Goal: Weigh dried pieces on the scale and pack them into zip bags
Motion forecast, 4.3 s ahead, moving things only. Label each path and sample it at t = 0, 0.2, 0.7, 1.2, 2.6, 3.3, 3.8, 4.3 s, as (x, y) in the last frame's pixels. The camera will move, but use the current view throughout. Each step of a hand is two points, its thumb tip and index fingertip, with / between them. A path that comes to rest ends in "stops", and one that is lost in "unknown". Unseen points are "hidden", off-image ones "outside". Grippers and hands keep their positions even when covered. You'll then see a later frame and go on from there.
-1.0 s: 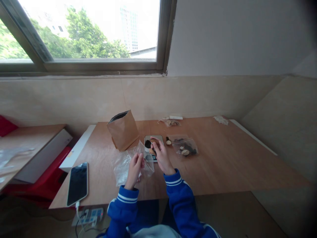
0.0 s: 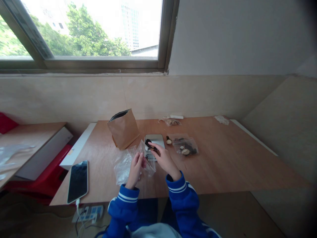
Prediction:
clear zip bag with red seal: (145, 161) (146, 161) (146, 160) (146, 158) (146, 154) (155, 161) (156, 163) (157, 166)
handful of brown dried pieces: (155, 150) (153, 151) (148, 154) (146, 155) hidden hidden hidden hidden
left hand: (144, 153)/(144, 161) (145, 154)/(145, 161) (145, 153)/(145, 160) (143, 153)/(144, 160) (141, 154)/(143, 160) (144, 155)/(146, 153) (145, 156)/(146, 156) (145, 158)/(146, 158)
right hand: (152, 151)/(148, 143) (150, 153)/(146, 144) (149, 152)/(146, 146) (150, 148)/(146, 143) (150, 162)/(153, 148) (169, 153)/(163, 152) (169, 155)/(168, 155) (171, 156)/(169, 157)

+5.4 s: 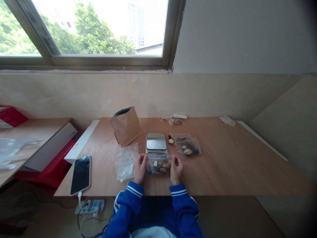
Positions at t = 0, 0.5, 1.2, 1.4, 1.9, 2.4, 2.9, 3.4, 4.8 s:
right hand: (173, 155)/(171, 157) (175, 156)/(172, 157) (170, 157)/(168, 156) (169, 157)/(168, 156) (170, 157)/(168, 156) (170, 157)/(169, 156) (170, 158)/(169, 157) (172, 157)/(169, 158) (167, 158)/(166, 154)

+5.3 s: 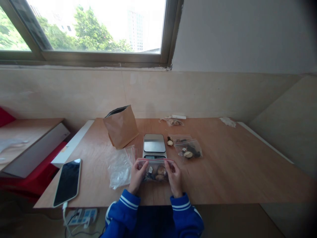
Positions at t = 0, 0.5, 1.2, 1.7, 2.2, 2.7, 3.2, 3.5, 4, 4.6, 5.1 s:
clear zip bag with red seal: (156, 171) (156, 172) (156, 171) (156, 172) (155, 173) (152, 174) (151, 175) (151, 176) (151, 176) (153, 178) (154, 176)
left hand: (147, 162)/(148, 161) (148, 161)/(148, 161) (145, 160)/(148, 163) (149, 163)/(150, 164) (149, 164)/(150, 164) (148, 165)/(151, 163) (150, 170)/(151, 162) (146, 169)/(148, 171) (147, 168)/(150, 170) (146, 169)/(151, 167) (146, 167)/(150, 166)
right hand: (166, 162)/(164, 160) (166, 162)/(164, 162) (164, 163)/(164, 160) (162, 164)/(161, 164) (163, 164)/(161, 163) (154, 167)/(153, 165) (155, 166)/(153, 172) (151, 169)/(151, 170) (151, 167)/(151, 171) (152, 167)/(150, 172) (159, 167)/(157, 172)

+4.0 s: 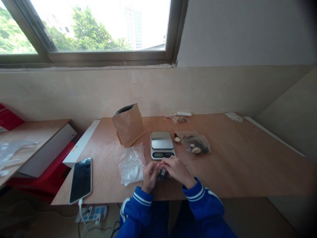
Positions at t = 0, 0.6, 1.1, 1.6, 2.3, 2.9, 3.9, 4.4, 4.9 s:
clear zip bag with red seal: (163, 173) (165, 174) (166, 173) (168, 175) (168, 177) (167, 174) (165, 173) (205, 158) (206, 154)
left hand: (158, 165)/(161, 166) (158, 165)/(162, 164) (157, 164)/(161, 163) (162, 165)/(162, 165) (162, 166)/(162, 166) (156, 162)/(158, 163) (147, 158)/(150, 169) (155, 159)/(162, 170) (153, 158)/(161, 169)
right hand: (162, 164)/(162, 168) (163, 164)/(161, 169) (171, 164)/(168, 169) (170, 168)/(168, 168) (176, 170)/(174, 169) (177, 169)/(173, 164) (181, 167)/(174, 170) (223, 143)/(215, 151) (193, 152)/(194, 144)

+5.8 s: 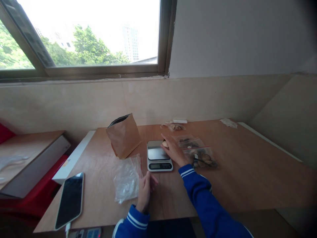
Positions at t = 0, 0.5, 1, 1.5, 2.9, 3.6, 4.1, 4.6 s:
brown paper pouch: (124, 136) (124, 136) (124, 136) (136, 145) (131, 158) (130, 157) stops
left hand: (149, 171)/(158, 183) (145, 181)/(153, 191) (117, 126)/(112, 122) (129, 150)/(131, 147) (126, 173)/(124, 171) (122, 169)/(120, 169) (123, 168)/(121, 167) (115, 166)/(112, 165)
right hand: (163, 146)/(162, 136) (177, 164)/(176, 155) (188, 174)/(186, 175) (145, 161)/(136, 152) unknown

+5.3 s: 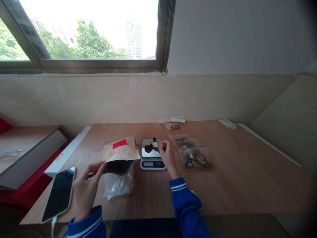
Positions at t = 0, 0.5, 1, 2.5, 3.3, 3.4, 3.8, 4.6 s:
left hand: (106, 165)/(103, 163) (107, 165)/(105, 163) (108, 165)/(107, 163) (111, 167)/(111, 165) (111, 166)/(109, 164) (110, 165)/(108, 163) (106, 161)/(104, 161) (107, 161)/(105, 161)
right hand: (161, 144)/(161, 143) (158, 144)/(161, 141) (157, 153)/(162, 140) (158, 148)/(152, 145) (155, 148)/(153, 148) (159, 146)/(155, 149) (162, 152)/(161, 149) (149, 158)/(143, 158)

